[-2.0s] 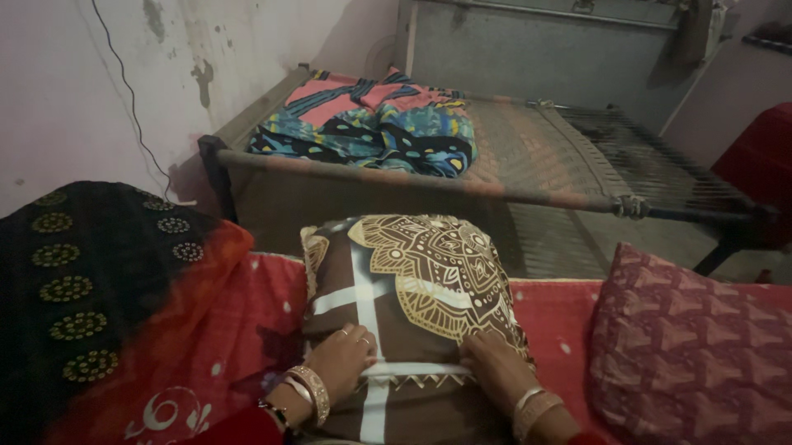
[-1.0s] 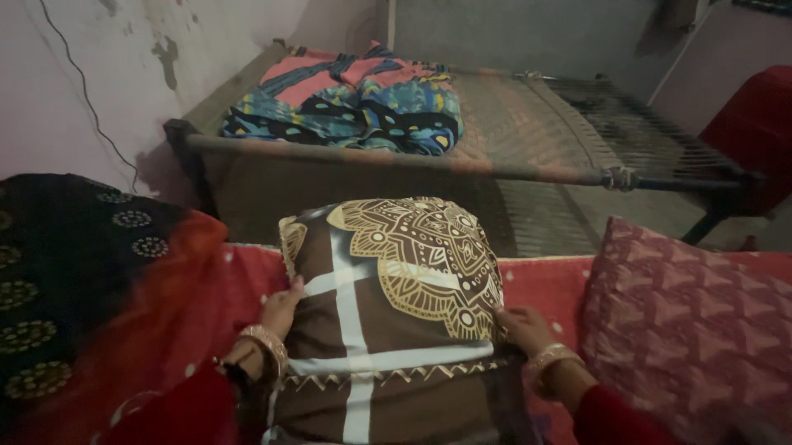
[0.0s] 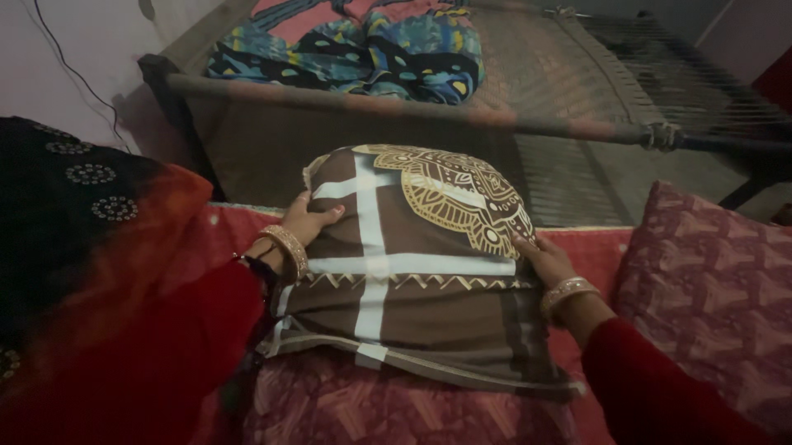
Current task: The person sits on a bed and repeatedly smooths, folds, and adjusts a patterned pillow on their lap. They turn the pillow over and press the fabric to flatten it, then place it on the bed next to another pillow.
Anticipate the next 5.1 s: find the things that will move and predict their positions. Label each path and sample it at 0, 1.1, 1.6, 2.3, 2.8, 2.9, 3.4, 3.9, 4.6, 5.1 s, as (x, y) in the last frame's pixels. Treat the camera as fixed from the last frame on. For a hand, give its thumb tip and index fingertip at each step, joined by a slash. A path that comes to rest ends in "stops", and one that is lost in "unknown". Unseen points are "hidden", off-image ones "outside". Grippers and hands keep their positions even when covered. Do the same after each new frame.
pillow in brown patterned pillowcase: (415, 282) (408, 292) (406, 304) (402, 316) (414, 293) (416, 293) (406, 289) (401, 290) (406, 290) (411, 295)
left hand: (341, 209)/(325, 196) (272, 361)/(279, 325) (257, 365)/(272, 348) (242, 399)/(261, 384) (281, 355)/(292, 328) (288, 352)/(299, 332) (294, 345)/(314, 342) (280, 364)/(303, 343) (282, 364)/(309, 344) (289, 368)/(313, 350)
right hand: (517, 237)/(512, 236) (442, 340)/(452, 303) (364, 389)/(357, 361) (357, 423)/(352, 413) (302, 407)/(282, 381) (287, 404)/(265, 379) (254, 399)/(247, 343) (263, 351)/(268, 336) (289, 354)/(287, 338) (278, 403)/(277, 373)

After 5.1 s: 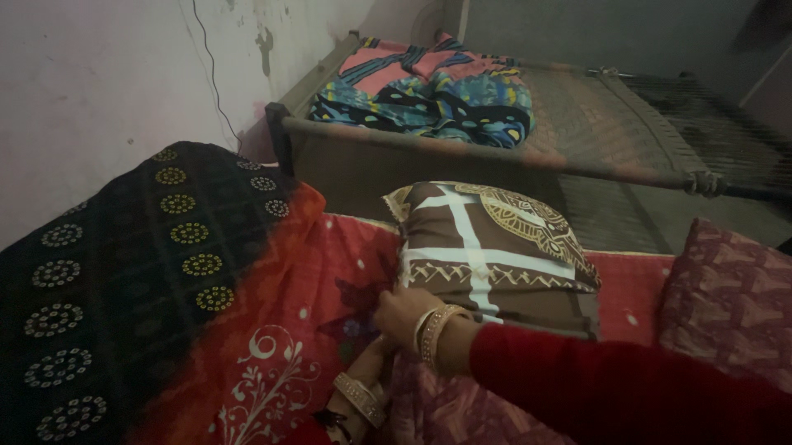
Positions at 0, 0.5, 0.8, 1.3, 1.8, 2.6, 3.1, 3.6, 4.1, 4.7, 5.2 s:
pillow in brown patterned pillowcase: (493, 279) (494, 284) (489, 284) (495, 288) (500, 296) (505, 305) (493, 309) (494, 309) (490, 304) (504, 307) (506, 307)
left hand: (395, 330)/(408, 323) (392, 343)/(399, 331) (386, 335)/(395, 326) (402, 346)/(420, 304) (463, 362)/(486, 343) (578, 369)/(579, 362) outside/(642, 431) outside/(633, 426) outside/(640, 427) (586, 390)/(595, 375) (553, 377)/(550, 354)
right hand: (397, 345)/(395, 327) (397, 349)/(397, 343) (404, 352)/(378, 341) (470, 349)/(455, 329) (537, 380)/(535, 357) (614, 378)/(629, 369) (601, 389)/(599, 370) (617, 397)/(615, 390) (616, 419)/(613, 415) (635, 420)/(641, 389) (611, 385)/(603, 371)

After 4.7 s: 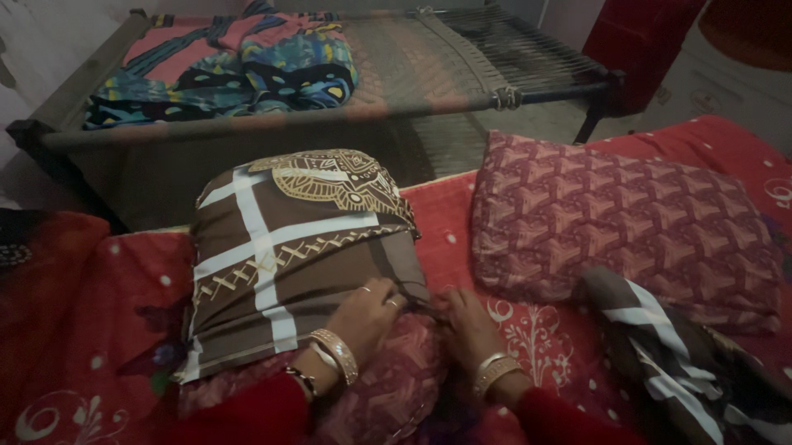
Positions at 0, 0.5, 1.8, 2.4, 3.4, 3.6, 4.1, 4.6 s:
left hand: (392, 318)/(398, 302) (358, 318)/(353, 298) (280, 322)/(277, 323) (285, 341)/(282, 337) (393, 308)/(387, 299) (392, 307)/(387, 303) (399, 323)/(392, 321) (427, 383)/(424, 311)
right hand: (442, 326)/(442, 298) (413, 305)/(404, 295) (367, 306)/(366, 301) (378, 331)/(378, 327) (432, 287)/(434, 287) (435, 295)/(433, 293) (440, 311)/(442, 312) (445, 316)/(438, 309)

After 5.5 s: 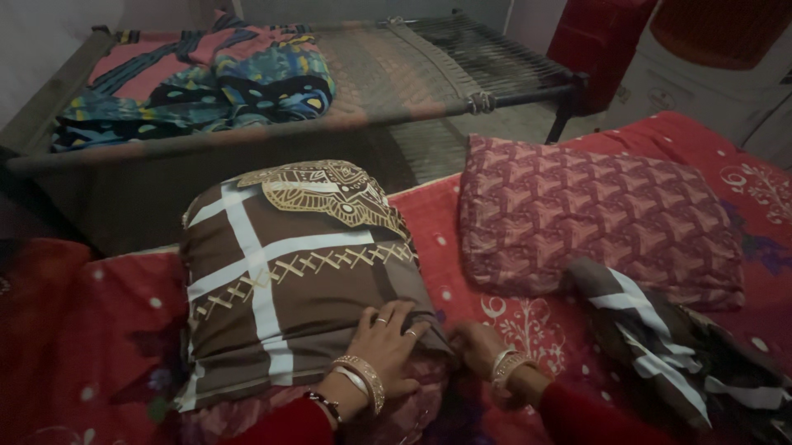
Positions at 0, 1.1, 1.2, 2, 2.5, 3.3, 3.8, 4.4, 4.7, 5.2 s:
pillow in brown patterned pillowcase: (304, 287) (301, 283) (303, 282) (300, 279) (300, 276) (297, 275) (298, 275) (299, 268) (282, 262) (297, 261)
left hand: (413, 386)/(421, 322) (371, 315)/(364, 311) (372, 316)/(366, 312) (364, 323)/(360, 318) (334, 328)/(320, 307) (279, 343)/(266, 326) (261, 340)/(259, 339) (202, 356)/(207, 335) (203, 360)/(203, 340) (206, 340)/(202, 329)
right hand: (459, 345)/(448, 342) (413, 312)/(417, 309) (414, 313)/(417, 310) (372, 317)/(375, 308) (380, 323)/(385, 319) (320, 325)/(328, 305) (324, 327)/(324, 322) (336, 329)/(319, 319) (284, 342)/(277, 332) (216, 350)/(218, 326)

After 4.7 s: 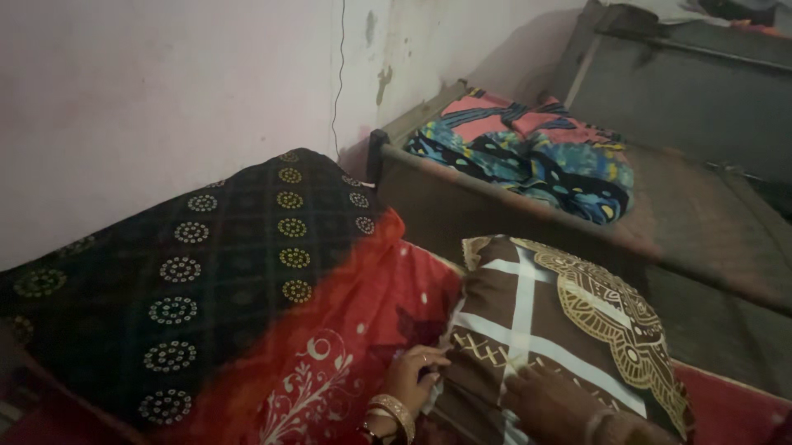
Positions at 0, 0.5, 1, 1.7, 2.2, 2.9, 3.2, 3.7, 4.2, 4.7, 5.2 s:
pillow in brown patterned pillowcase: (551, 352) (550, 356) (559, 366) (552, 366) (555, 371) (558, 368) (555, 374) (553, 383) (544, 378) (557, 383) (561, 380)
left hand: (434, 376)/(446, 362) (431, 356)/(431, 344) (426, 391)/(438, 380) (423, 404)/(427, 400) (474, 385)/(472, 364) (478, 391)/(476, 388) (477, 402)/(476, 396) (530, 395)/(527, 375) (528, 378)/(525, 377) (528, 395)/(523, 393) (575, 427)/(569, 406)
right hand: (516, 424)/(508, 407) (452, 378)/(459, 359) (463, 405)/(468, 400) (509, 359)/(504, 344) (526, 372)/(534, 356) (548, 403)/(544, 389) (539, 400)/(539, 386) (588, 398)/(588, 389) (611, 424)/(623, 420) (621, 425)/(627, 429) outside

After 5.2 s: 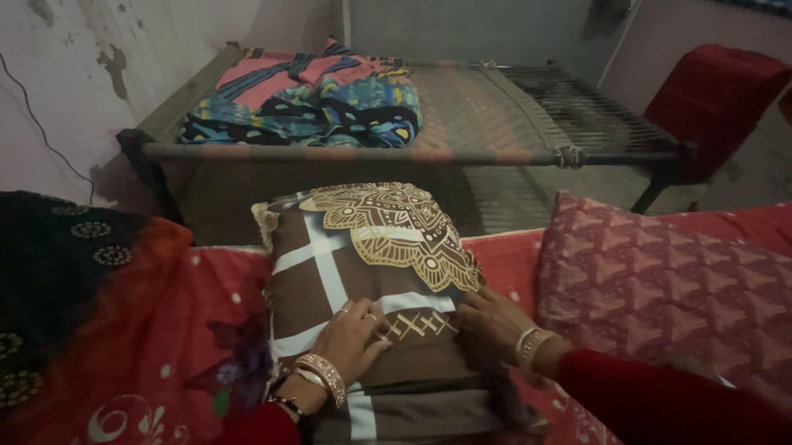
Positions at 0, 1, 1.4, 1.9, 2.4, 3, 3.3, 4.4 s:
left hand: (389, 347)/(380, 332) (385, 347)/(387, 345) (418, 354)/(409, 333) (416, 347)/(415, 337) (418, 352)/(417, 344) (413, 357)/(412, 348) stops
right hand: (466, 331)/(459, 324) (466, 328)/(464, 327) (501, 325)/(502, 315) (490, 336)/(495, 341) (508, 365)/(502, 365) (506, 357)/(504, 356) (491, 314)/(493, 316) (465, 348)/(463, 341)

